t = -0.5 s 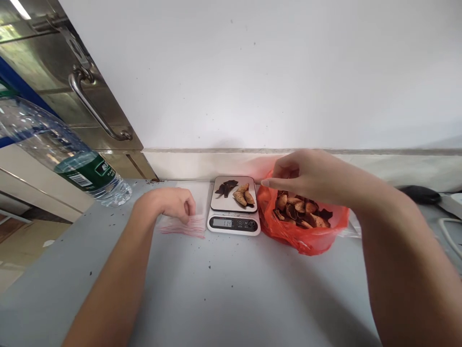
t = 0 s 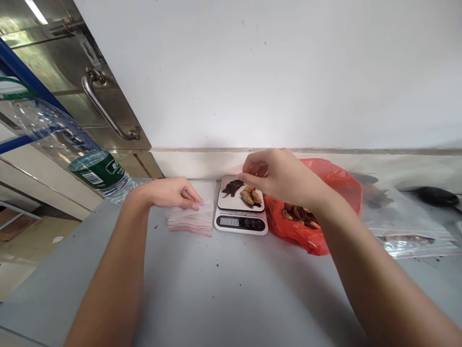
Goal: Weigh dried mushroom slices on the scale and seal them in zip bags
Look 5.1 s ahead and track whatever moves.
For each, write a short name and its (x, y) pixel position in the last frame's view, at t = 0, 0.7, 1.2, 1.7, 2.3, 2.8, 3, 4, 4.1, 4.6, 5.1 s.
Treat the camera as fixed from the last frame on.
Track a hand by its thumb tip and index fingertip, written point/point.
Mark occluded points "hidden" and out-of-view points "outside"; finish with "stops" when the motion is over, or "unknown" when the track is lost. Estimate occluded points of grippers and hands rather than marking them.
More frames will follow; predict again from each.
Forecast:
clear zip bag: (193, 210) (192, 202) (209, 191) (209, 181) (193, 195) (189, 194) (191, 193) (223, 177) (241, 189) (249, 180) (248, 181)
tan dried mushroom slices: (250, 197) (250, 197) (250, 197) (250, 197) (248, 190) (210, 182) (209, 180) (228, 180) (235, 208) (237, 193) (230, 192)
dark dried mushroom slice: (232, 187) (232, 187) (232, 187) (232, 187) (232, 187) (232, 187) (235, 187) (209, 206) (247, 218) (250, 203) (241, 198)
left hand: (199, 212)/(199, 213) (205, 188)/(201, 177) (221, 178)/(215, 164) (221, 196)/(218, 163) (208, 202)/(203, 180) (208, 201)/(203, 185) (206, 200)/(203, 183) (226, 176)/(244, 169) (234, 184)/(252, 168) (237, 159)/(225, 161) (233, 163)/(227, 173)
right hand: (240, 177)/(250, 186) (220, 194)/(204, 189) (233, 189)/(216, 186) (223, 163)/(228, 173) (252, 199)/(242, 195) (232, 178)/(222, 174) (238, 194)/(224, 189) (247, 170)/(248, 172) (248, 169)/(260, 175) (262, 165)/(283, 167) (268, 179)/(296, 184)

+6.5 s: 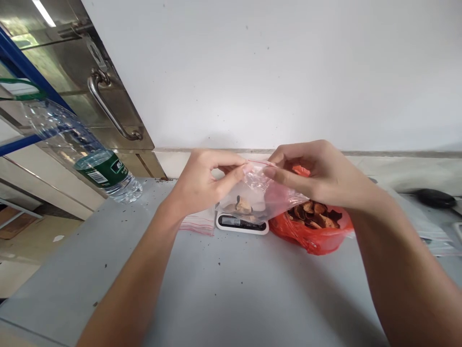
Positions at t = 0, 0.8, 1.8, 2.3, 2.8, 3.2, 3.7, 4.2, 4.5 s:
clear zip bag: (253, 194) (256, 200) (259, 191) (249, 183) (260, 196) (297, 174) (461, 155) (397, 213) (397, 213)
tan dried mushroom slices: (243, 205) (247, 213) (248, 204) (232, 199) (250, 192) (264, 187) (444, 150) hidden hidden
dark dried mushroom slice: (250, 216) (259, 220) hidden hidden hidden (281, 178) outside hidden hidden
left hand: (252, 167)/(254, 181) (253, 170)/(244, 194) (241, 163)/(234, 183) (233, 158)/(227, 178) (270, 176)/(263, 190) (264, 156)/(276, 153) (306, 214)/(307, 219) (301, 202)/(288, 217) (292, 210)/(275, 225)
right hand: (252, 175)/(275, 185) (253, 180)/(262, 188) (272, 178)/(292, 193) unknown

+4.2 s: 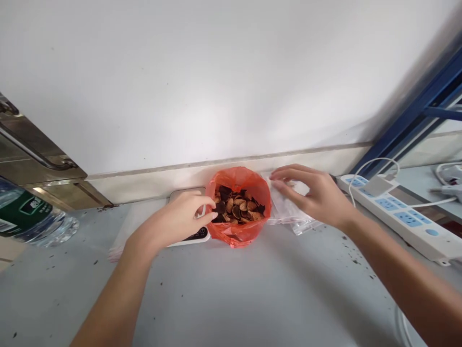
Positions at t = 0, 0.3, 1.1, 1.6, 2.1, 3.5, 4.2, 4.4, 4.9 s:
handful of dark dried mushroom slices: hidden hidden (225, 200) (221, 191) (164, 197) (161, 212) stops
left hand: (217, 210)/(212, 225) (210, 218)/(198, 236) (198, 227)/(200, 236) (194, 216)/(206, 201) (158, 212)/(164, 198) (160, 215)/(163, 205) (152, 219)/(158, 213) (154, 217)/(162, 211) (157, 216)/(164, 211)
right hand: (274, 183)/(266, 188) (223, 215)/(225, 210) (236, 203)/(228, 208) (229, 192)/(238, 196) (178, 193)/(176, 198) (192, 199)/(188, 198) (202, 194)/(196, 194) (197, 197)/(196, 195) (195, 200)/(192, 199)

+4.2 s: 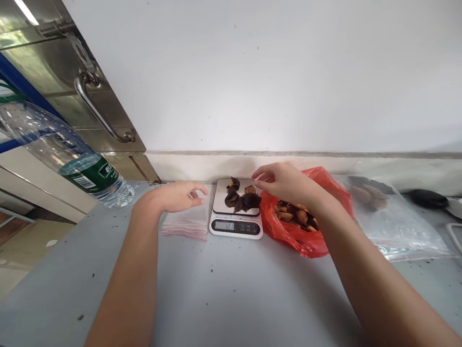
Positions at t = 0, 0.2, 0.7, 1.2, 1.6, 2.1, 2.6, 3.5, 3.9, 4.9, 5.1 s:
left hand: (205, 201)/(205, 196) (208, 199)/(209, 194) (210, 199)/(211, 195) (211, 199)/(213, 194) (204, 199)/(205, 193) (198, 219)/(200, 203) (204, 220)/(201, 206) (192, 227)/(197, 208) (189, 223)/(197, 209) (184, 219)/(194, 214) (181, 218)/(193, 214)
right hand: (259, 184)/(250, 183) (252, 187)/(248, 184) (248, 189)/(244, 188) (247, 181)/(244, 178) (249, 175)/(249, 171) (249, 176)/(249, 173) (248, 186)/(248, 185) (263, 190)/(256, 189) (242, 215)/(245, 213) (265, 196)/(256, 196) (267, 197)/(256, 196)

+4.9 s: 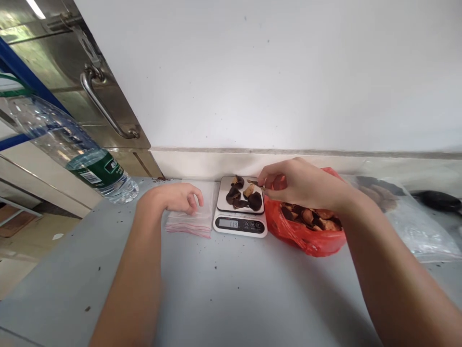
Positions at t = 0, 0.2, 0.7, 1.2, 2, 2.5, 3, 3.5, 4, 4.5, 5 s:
clear zip bag: (190, 216) (190, 216) (190, 216) (193, 205) (223, 183) (203, 196) (203, 199) (205, 205) (203, 209) (189, 204) (189, 203)
handful of dark dried mushroom slices: (243, 196) (243, 196) (243, 196) (243, 196) (243, 196) (241, 195) (245, 194) (246, 191) (218, 192) (234, 190) (242, 193)
left hand: (189, 216)/(198, 211) (186, 214)/(198, 211) (186, 213)/(196, 207) (199, 196)/(203, 187) (241, 205)/(238, 152) (219, 210)/(219, 184) (221, 214)/(222, 186) (222, 220)/(223, 196) (233, 215)/(231, 193) (207, 207)/(206, 182) (211, 209)/(211, 187)
right hand: (271, 194)/(262, 194) (273, 195)/(262, 194) (268, 195)/(259, 194) (309, 184)/(297, 187) (237, 186)/(227, 170) (237, 200)/(244, 182) (250, 204)/(251, 203) (248, 195)/(249, 188) (219, 191)/(221, 183) (225, 191)/(235, 175) (243, 198)/(237, 198)

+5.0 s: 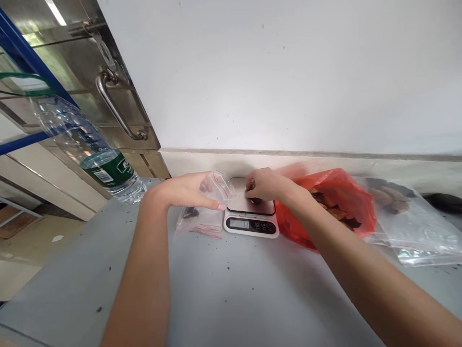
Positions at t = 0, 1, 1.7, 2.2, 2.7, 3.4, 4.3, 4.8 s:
clear zip bag: (202, 202) (222, 208) (207, 208) (242, 197) (257, 186) (263, 194) (266, 194) (269, 194)
handful of dark dried mushroom slices: (253, 193) (256, 177) (200, 217) (239, 227) (262, 212) (267, 216) (264, 217) (266, 212)
left hand: (225, 208)/(222, 187) (251, 215)/(241, 198) (233, 213)/(227, 199) (270, 204)/(260, 178) (266, 182)/(260, 189) (248, 168)/(246, 178) (252, 170)/(245, 184) (262, 173)/(256, 183)
right hand: (253, 198)/(248, 198) (248, 171)/(245, 171) (255, 194)/(244, 194) (262, 180)/(259, 174) (269, 173)/(300, 179) (280, 183)/(295, 188) (281, 188)/(307, 193) (272, 189)/(297, 192)

